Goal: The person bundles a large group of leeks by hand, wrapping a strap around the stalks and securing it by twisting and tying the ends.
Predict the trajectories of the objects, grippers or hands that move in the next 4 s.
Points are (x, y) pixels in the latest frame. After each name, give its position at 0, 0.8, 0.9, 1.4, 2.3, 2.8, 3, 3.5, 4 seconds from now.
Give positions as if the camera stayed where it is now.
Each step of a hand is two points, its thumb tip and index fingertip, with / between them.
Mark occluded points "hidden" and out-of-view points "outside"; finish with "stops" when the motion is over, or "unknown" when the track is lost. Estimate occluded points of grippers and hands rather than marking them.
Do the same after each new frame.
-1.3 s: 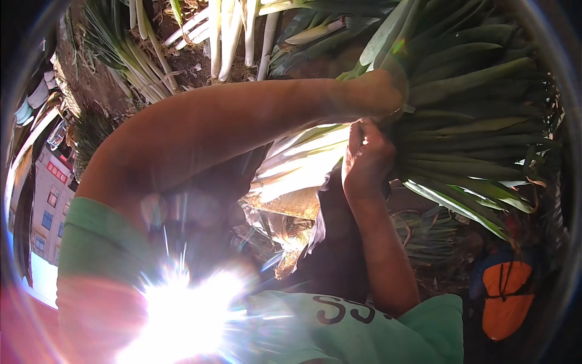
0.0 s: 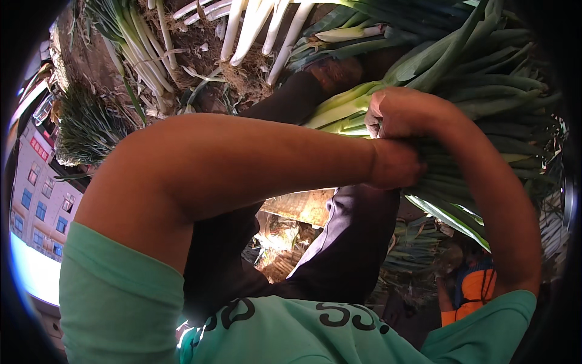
large bundle of leeks: (409, 136) (409, 138) (408, 139) (405, 139) (395, 156) (390, 151) (390, 156) (391, 157) (393, 163)
thin tying strap: (378, 129) (387, 115) (393, 122) (412, 137) (408, 136) (412, 122) (411, 127) (403, 140) (402, 140)
left hand: (403, 183)/(408, 183) (404, 171)/(402, 167) (398, 171)/(400, 169) (411, 130)/(408, 132) (414, 130)/(410, 135) (407, 121)/(410, 125) (409, 127)/(411, 128) (405, 133)/(406, 133) (414, 133)/(409, 133)
right hand: (388, 139)/(381, 134) (392, 119)/(393, 111) (401, 119)/(403, 115) (411, 148)/(415, 150) (402, 154)/(407, 154) (397, 142)/(403, 141) (392, 148)/(403, 146) (394, 156)/(398, 145) (382, 153)/(388, 146)

